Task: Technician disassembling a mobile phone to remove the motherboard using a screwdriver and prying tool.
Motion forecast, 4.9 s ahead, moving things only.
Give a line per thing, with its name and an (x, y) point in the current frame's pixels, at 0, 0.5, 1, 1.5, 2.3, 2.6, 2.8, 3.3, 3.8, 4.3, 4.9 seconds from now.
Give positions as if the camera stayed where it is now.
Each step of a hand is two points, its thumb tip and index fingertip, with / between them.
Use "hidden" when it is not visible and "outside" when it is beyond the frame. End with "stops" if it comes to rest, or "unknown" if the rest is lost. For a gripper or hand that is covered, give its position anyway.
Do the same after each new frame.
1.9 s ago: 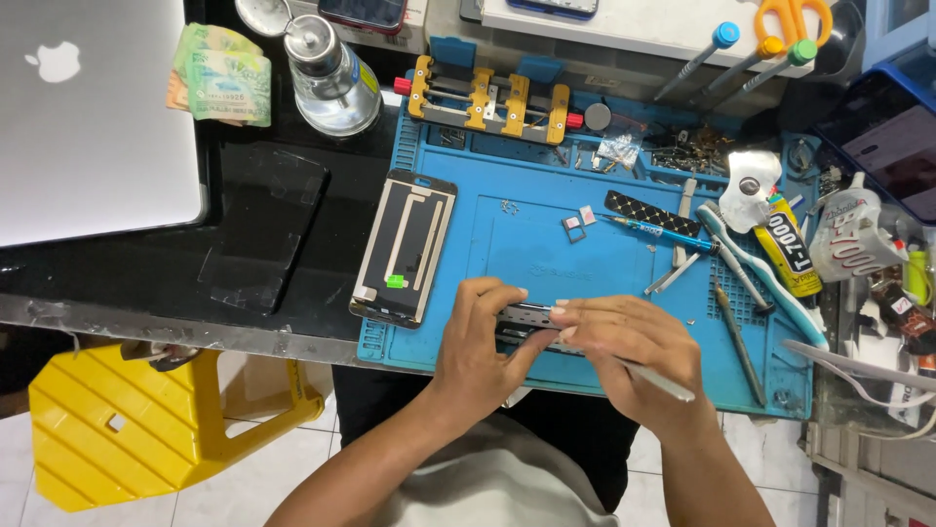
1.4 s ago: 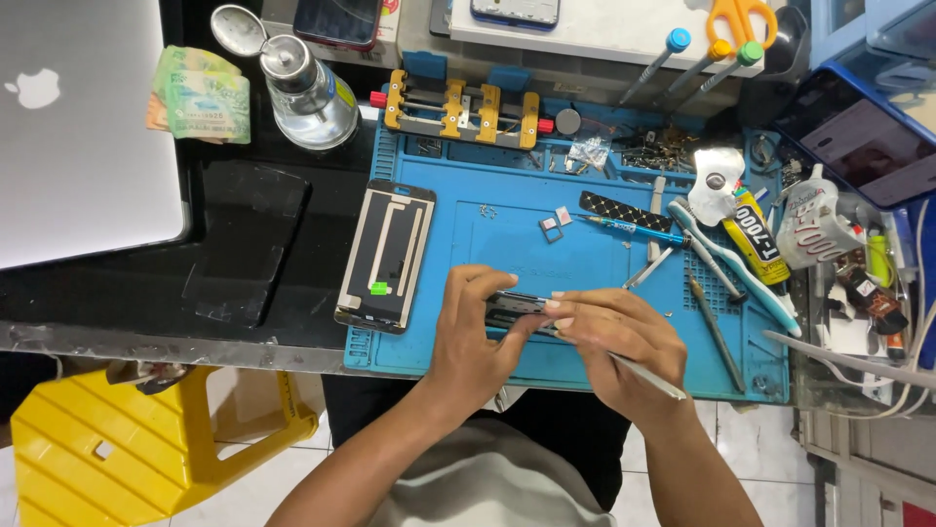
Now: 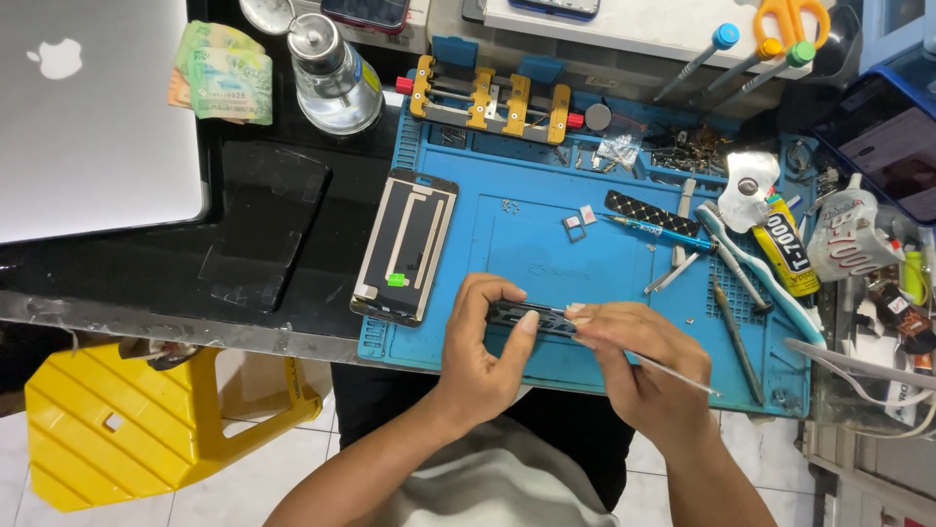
flat metal prying tool: (641, 359) (618, 392) (600, 376) (616, 322) (629, 364) (635, 396) (629, 400) (580, 411) (587, 410) (593, 412) (597, 418)
left hand: (526, 315)/(521, 299) (498, 308)/(513, 304) (490, 310)/(516, 306) (480, 308)/(511, 300) (481, 302)/(504, 295) (487, 304)/(504, 300) (491, 306)/(505, 303) (492, 308)/(505, 308) (495, 310)/(507, 309) (528, 333)/(533, 321) (519, 341)/(537, 337)
right hand: (588, 331)/(577, 330) (557, 356)/(561, 352) (553, 341)/(544, 334) (556, 313)/(547, 313) (574, 339)/(564, 329) (582, 360)/(578, 355) (572, 359)/(575, 354) (550, 354)/(553, 351) (549, 352)/(552, 349) (558, 356)/(558, 349) (565, 364)/(561, 353)

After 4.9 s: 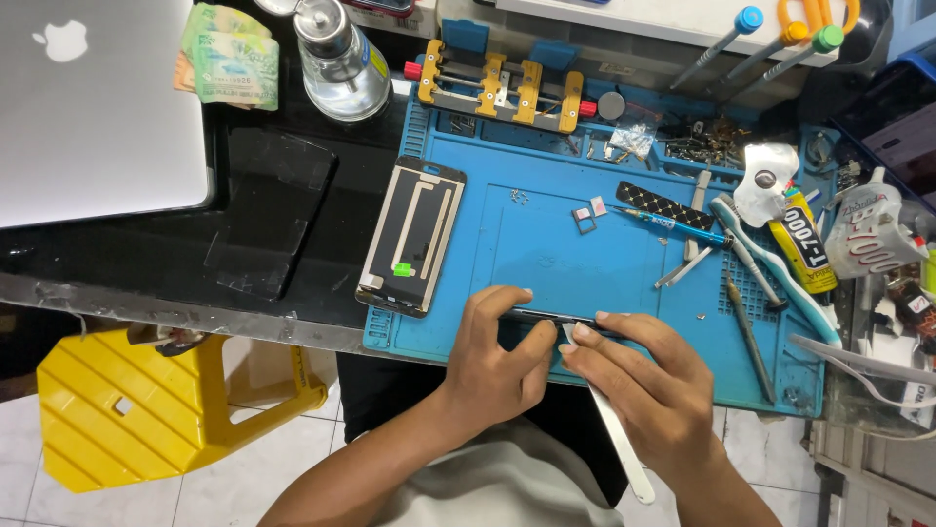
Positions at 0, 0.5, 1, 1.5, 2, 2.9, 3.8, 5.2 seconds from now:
flat metal prying tool: (608, 414) (619, 411) (658, 417) (661, 414) (625, 420) (623, 423) (688, 360) (715, 340)
left hand: (529, 334)/(547, 331) (551, 323)/(553, 320) (572, 326)/(554, 322) (573, 328)/(550, 329) (572, 323)/(553, 323) (572, 329)/(550, 328) (544, 291)/(529, 260) (543, 295)/(530, 254)
right hand: (576, 358)/(572, 348) (590, 362)/(576, 345) (617, 369)/(605, 360) (607, 366)/(600, 357) (595, 367)/(590, 359) (590, 357)/(595, 360) (633, 312)/(632, 312) (637, 308)/(639, 300)

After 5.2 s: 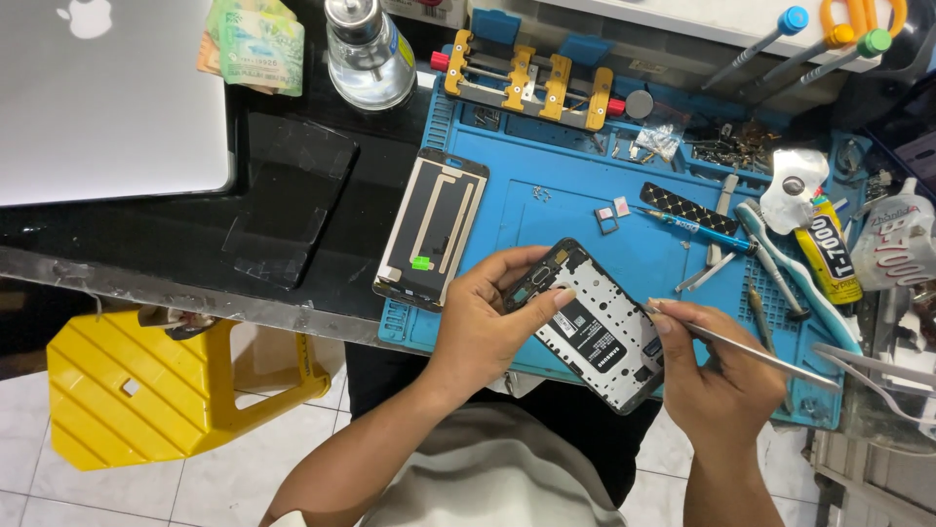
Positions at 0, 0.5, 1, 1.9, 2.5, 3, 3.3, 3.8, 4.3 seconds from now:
opened black phone body: (589, 325) (589, 307) (584, 314) (581, 323) (581, 305) (578, 323) (580, 327) (595, 310) (600, 312)
flat metal prying tool: (743, 350) (734, 357) (742, 360) (760, 375) (717, 408) (689, 431) (698, 432) (701, 392) (617, 398)
left hand: (568, 296)/(555, 254) (569, 293)/(558, 256) (574, 306)/(562, 269) (565, 293)/(555, 264) (563, 302)/(561, 268) (579, 326)/(577, 309) (581, 327)/(581, 312) (591, 309)/(588, 294) (560, 312)/(555, 296)
right hand: (662, 314)/(664, 306) (661, 316)/(670, 306) (664, 324)/(673, 315) (666, 341)/(681, 329) (650, 339)/(653, 341) (623, 367)/(616, 360) (616, 362)/(615, 358) (632, 332)/(619, 328) (568, 344)/(570, 330)

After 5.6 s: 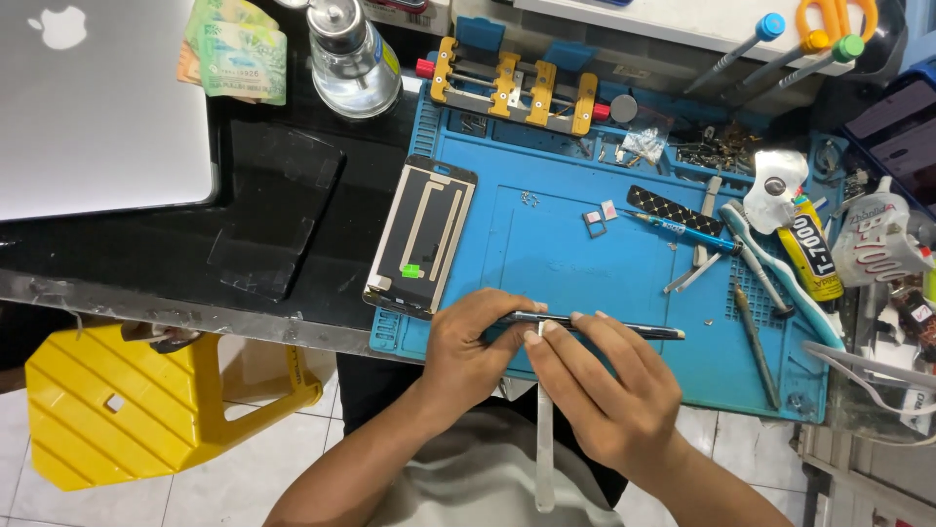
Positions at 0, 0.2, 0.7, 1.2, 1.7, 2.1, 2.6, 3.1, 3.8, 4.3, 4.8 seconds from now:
opened black phone body: (591, 325) (591, 326) (594, 326) (593, 329) (585, 326) (559, 324) (560, 364) (592, 322) (608, 307) stops
flat metal prying tool: (544, 417) (548, 420) (557, 419) (575, 425) (658, 417) (762, 376) (738, 334) (783, 360) (829, 361) (842, 358) (826, 357)
left hand: (534, 320)/(539, 307) (535, 321)/(537, 307) (534, 325)/(537, 305) (524, 325)/(531, 311) (533, 327)/(535, 311) (537, 286)/(518, 264) (578, 341)/(552, 310) (619, 340)/(597, 299) (634, 326)/(618, 288) stops
right hand: (541, 348)/(531, 338) (544, 345)/(533, 338) (549, 355)/(537, 340) (554, 356)/(542, 348) (606, 355)/(597, 351) (682, 337)/(676, 325) (676, 327)/(684, 303) (712, 336)/(720, 333) (721, 334)/(734, 328) (715, 327)/(715, 318) (709, 334)/(715, 327)

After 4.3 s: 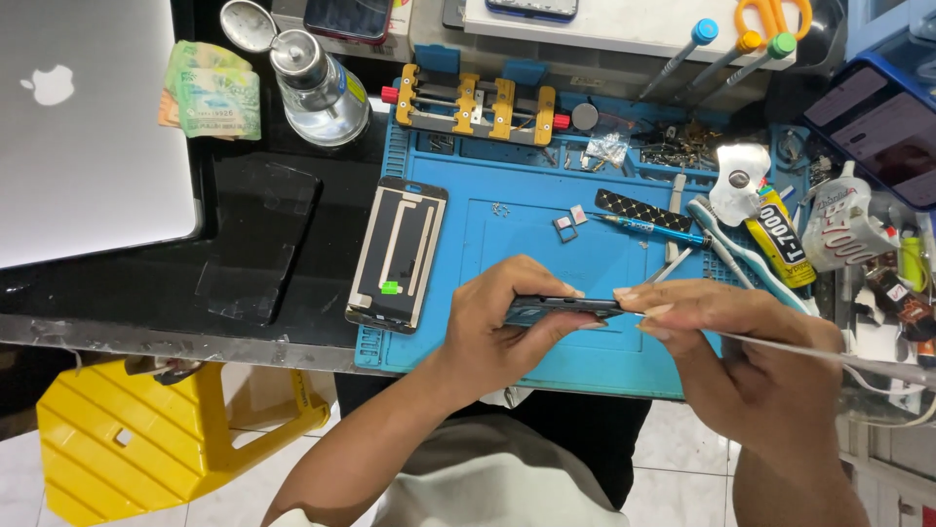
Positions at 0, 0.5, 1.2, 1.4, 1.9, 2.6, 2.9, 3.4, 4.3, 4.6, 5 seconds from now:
opened black phone body: (563, 309) (561, 310) (530, 309) (538, 318) (537, 318) (535, 310) (545, 306) (547, 326) (537, 296) (538, 307) (536, 311)
flat metal prying tool: (775, 346) (761, 346) (751, 314) (695, 285) (673, 288) (636, 352) (644, 343) (669, 314) (651, 368) (563, 402) (551, 408)
left hand: (590, 327)/(568, 293) (589, 324)/(566, 291) (524, 274)/(505, 257) (524, 265)/(512, 254) (521, 262)/(510, 250) (536, 268)/(511, 236) (565, 307)/(545, 242) (574, 324)/(537, 260) (555, 287)/(485, 262) (549, 293)/(474, 281) (553, 304)/(475, 295)
right hand: (662, 324)/(659, 316) (658, 332)/(661, 325) (662, 301)/(681, 292) (621, 278)/(634, 269) (589, 270)/(608, 266) (576, 287)/(586, 294) (582, 288)/(594, 291) (586, 284)/(598, 281) (584, 316)/(582, 300) (520, 335)/(522, 339) (516, 340)/(517, 345)

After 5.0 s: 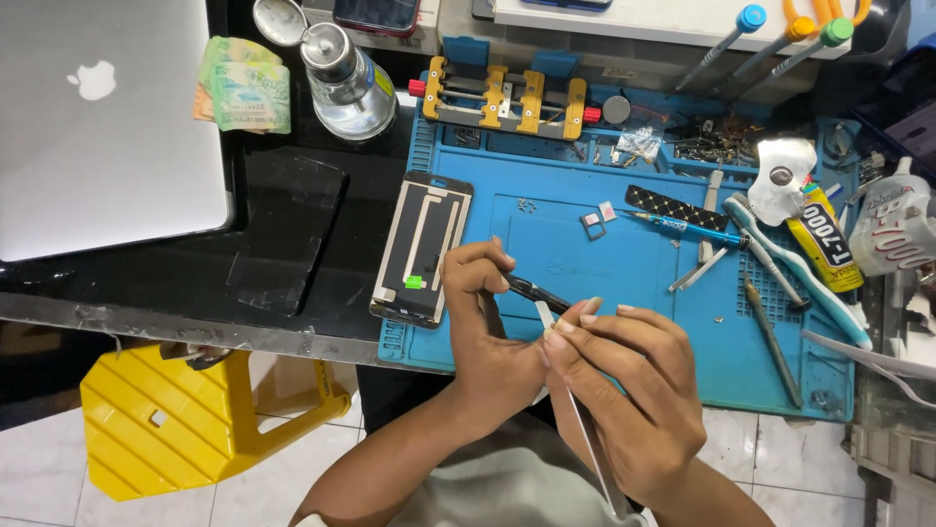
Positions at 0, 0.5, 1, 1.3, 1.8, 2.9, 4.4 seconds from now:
flat metal prying tool: (581, 410) (605, 413) (647, 342) (633, 312) (695, 393) (686, 378) (728, 411)
left hand: (584, 303)/(504, 292) (577, 309)/(499, 302) (560, 314)/(491, 302) (554, 306)/(484, 297) (547, 280)/(477, 276) (549, 305)/(474, 301) (540, 299)/(471, 296)
right hand: (545, 339)/(547, 344) (550, 340)/(546, 338) (550, 329)/(563, 311) (547, 312)/(551, 295) (618, 346)/(628, 345) (609, 340)/(614, 335) (667, 365)/(659, 360)

